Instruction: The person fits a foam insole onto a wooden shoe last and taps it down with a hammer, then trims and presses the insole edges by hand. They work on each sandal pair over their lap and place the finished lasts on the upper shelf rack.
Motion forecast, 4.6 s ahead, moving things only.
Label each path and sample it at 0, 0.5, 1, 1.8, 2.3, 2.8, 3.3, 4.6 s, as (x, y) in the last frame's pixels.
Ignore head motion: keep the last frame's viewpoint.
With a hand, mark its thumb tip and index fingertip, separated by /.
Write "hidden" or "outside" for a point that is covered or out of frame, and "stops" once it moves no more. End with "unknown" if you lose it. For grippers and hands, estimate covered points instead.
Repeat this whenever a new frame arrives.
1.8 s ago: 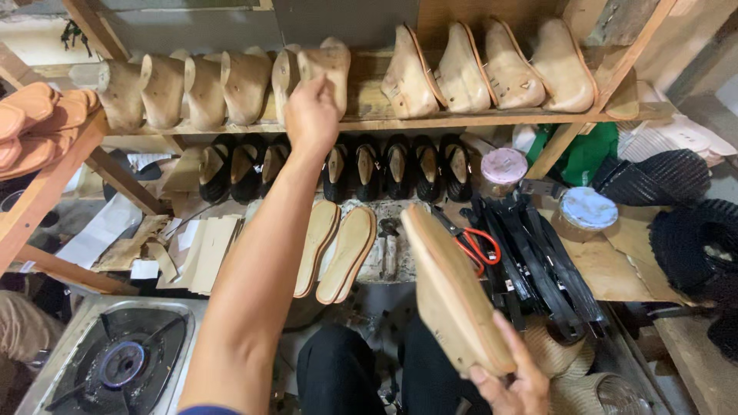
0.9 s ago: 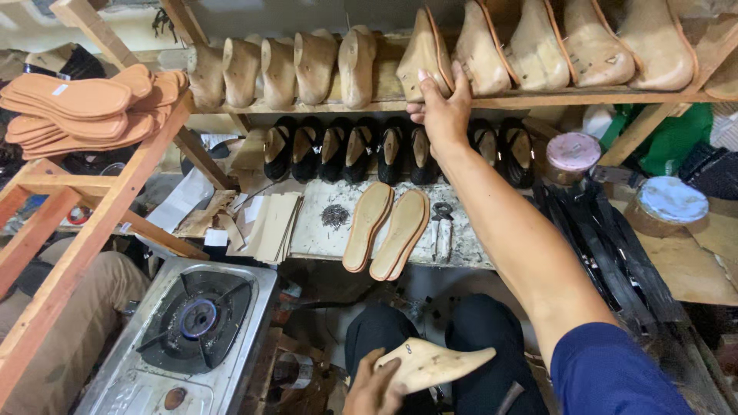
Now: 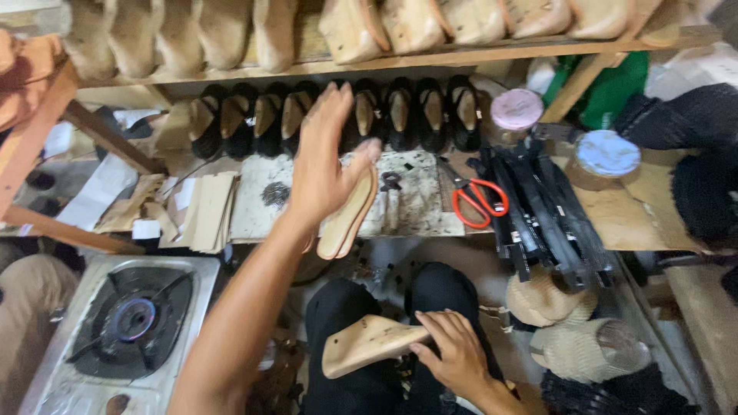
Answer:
wooden shoe last with insole attached: (352, 32) (380, 10) (358, 61) hidden hidden hidden hidden hidden
wooden shoe last: (371, 344) (389, 346) (385, 350) (372, 358) (363, 352) (382, 343) (356, 338) (379, 330)
tan foam insole with orange edge: (314, 194) (314, 194) (314, 194) (314, 201) (424, 298) (428, 306) (390, 320) (383, 350)
left hand: (374, 152)/(345, 97) (392, 39)/outside (364, 212)/(355, 180) (307, 248)/(289, 234) (358, 344)/(359, 321) (355, 369)/(360, 329) (347, 346)/(337, 307) (328, 357)/(329, 338)
right hand: (416, 348)/(422, 316) (425, 354)/(436, 319) (427, 357)/(432, 329) (447, 351)/(450, 334) (419, 361)/(414, 337) (432, 335)/(434, 313) (381, 339)/(377, 323) (429, 349)/(432, 316)

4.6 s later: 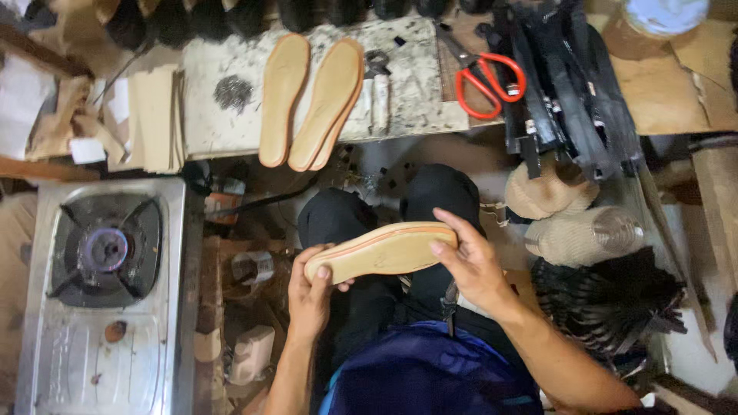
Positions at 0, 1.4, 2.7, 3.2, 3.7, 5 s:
wooden shoe last: (381, 234) (359, 205) (353, 233) (342, 235) (400, 217) (380, 231)
tan foam insole with orange edge: (383, 252) (359, 223) (352, 231) (340, 232) (396, 214) (384, 228)
hammer with white-wrapped handle: (464, 300) (464, 300) (464, 300) (464, 300) (464, 300) (385, 243)
left hand: (326, 266)/(324, 248) (325, 228)/(320, 218) (329, 231)/(326, 221) (325, 230)/(322, 218) (327, 228)/(324, 219) (333, 233)/(331, 224)
right hand: (435, 247)/(436, 213) (220, 82)/(221, 77) (346, 221)/(339, 205) (336, 219)/(330, 205) (329, 230)/(325, 221) (372, 263)/(371, 242)

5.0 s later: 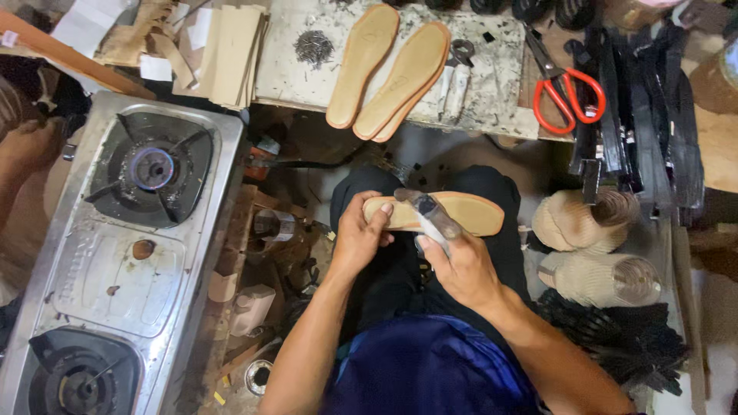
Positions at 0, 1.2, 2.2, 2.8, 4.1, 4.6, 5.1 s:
wooden shoe last: (432, 216) (451, 218) (417, 265) (392, 248) (435, 269) stops
tan foam insole with orange edge: (438, 213) (446, 237) (419, 265) (394, 247) (438, 267) stops
hammer with white-wrapped handle: (436, 227) (484, 303) (484, 303) (484, 303) (484, 303) (484, 303) (497, 300)
left hand: (388, 206)/(384, 198) (386, 232)/(385, 219) (415, 239)/(418, 222) (383, 209)/(390, 196) (458, 230)/(458, 221) (452, 240)/(454, 234) (451, 239)/(449, 237)
right hand: (430, 240)/(431, 221) (502, 302)/(528, 267) (459, 233)/(460, 201) (314, 48)/(310, 38) (474, 235)/(473, 223) (454, 234)/(463, 229) (499, 325)/(506, 285)

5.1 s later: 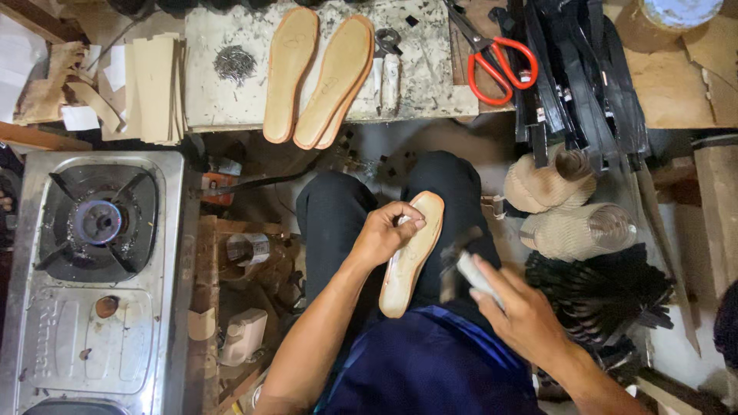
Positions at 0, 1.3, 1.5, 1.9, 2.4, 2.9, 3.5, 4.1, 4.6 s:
wooden shoe last: (408, 258) (403, 257) (404, 234) (375, 177) (439, 118) (427, 3) outside hidden hidden
wooden shoe last: hidden hidden hidden hidden outside outside (373, 237) (388, 215) (386, 216)
tan foam insole with orange edge: (412, 256) (406, 254) (408, 229) (379, 170) (456, 93) outside outside hidden hidden
tan foam insole with orange edge: (334, 81) (334, 81) (334, 81) (334, 81) (334, 81) (334, 81) (334, 81) (334, 81) (324, 54)
hammer with white-wrapped handle: (475, 274) (469, 283) (466, 282) (464, 279) (459, 274) (454, 268) stops
left hand: (420, 224)/(418, 222) (417, 233)/(413, 214) (407, 197)/(396, 180) (354, 136)/(342, 110) outside outside (325, 250)/(332, 232) (331, 228)/(331, 213) (341, 238)/(332, 213)
right hand: (479, 300)/(479, 259) (480, 309)/(473, 272) (453, 312)/(466, 270) (417, 263)/(422, 222) (475, 205)/(504, 169) (490, 131)/(528, 65) outside (306, 73)/(293, 48) (332, 105)/(308, 95)

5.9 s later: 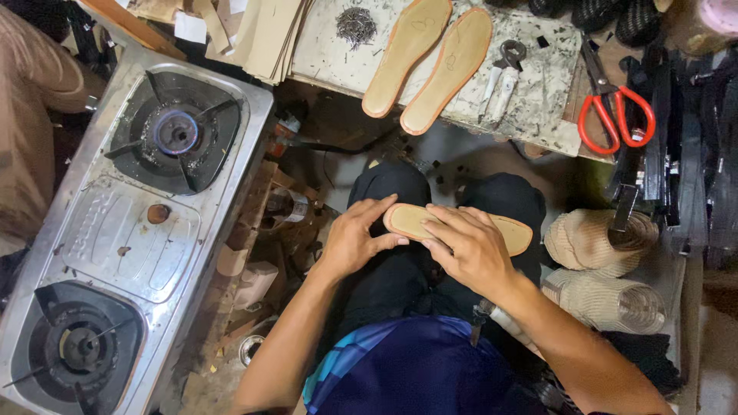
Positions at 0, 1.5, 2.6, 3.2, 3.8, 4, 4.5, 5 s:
wooden shoe last: (424, 235) (472, 229) (465, 225) (446, 194) (453, 192) (453, 192) (453, 189) (450, 199)
tan foam insole with orange edge: (450, 228) (482, 251) (466, 223) (441, 206) (448, 204) (449, 203) (449, 199) (452, 207)
left hand: (401, 244)/(391, 197) (394, 239)/(393, 219) (417, 212)/(414, 200) (413, 203)/(409, 194) (416, 202)/(411, 193) (416, 201)/(411, 192) (417, 200)/(413, 191) (414, 204)/(410, 197)
right hand: (427, 244)/(427, 222) (515, 257)/(517, 237) (465, 154)/(469, 138) (363, 25)/(363, 14) (366, 10)/(370, 7) (365, 9)/(368, 4) outside (425, 159)/(431, 158)

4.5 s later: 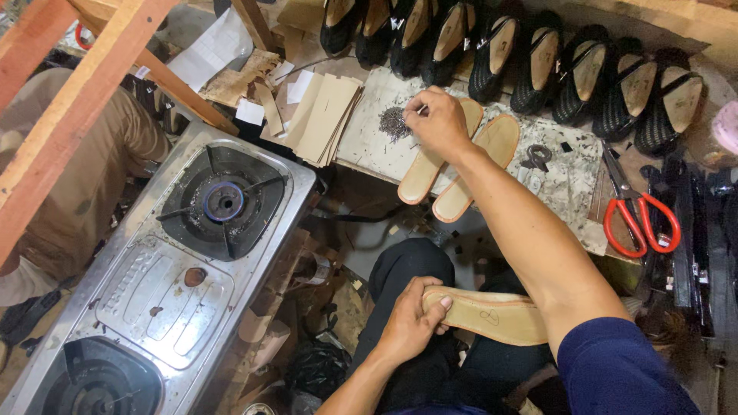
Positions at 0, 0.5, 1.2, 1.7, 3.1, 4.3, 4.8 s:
wooden shoe last: (487, 299) (480, 304) (460, 317) (458, 317) (488, 313) (493, 331) (489, 329)
tan foam insole with orange edge: (487, 317) (483, 322) (490, 323) (491, 322) (491, 329) stops
hammer with white-wrapped handle: outside outside outside outside outside outside (533, 374)
right hand: (405, 113)/(408, 110) (457, 261)/(462, 259) (470, 311)/(474, 307) (467, 310)/(471, 307) (480, 274)/(482, 274) outside (509, 377)/(497, 367)

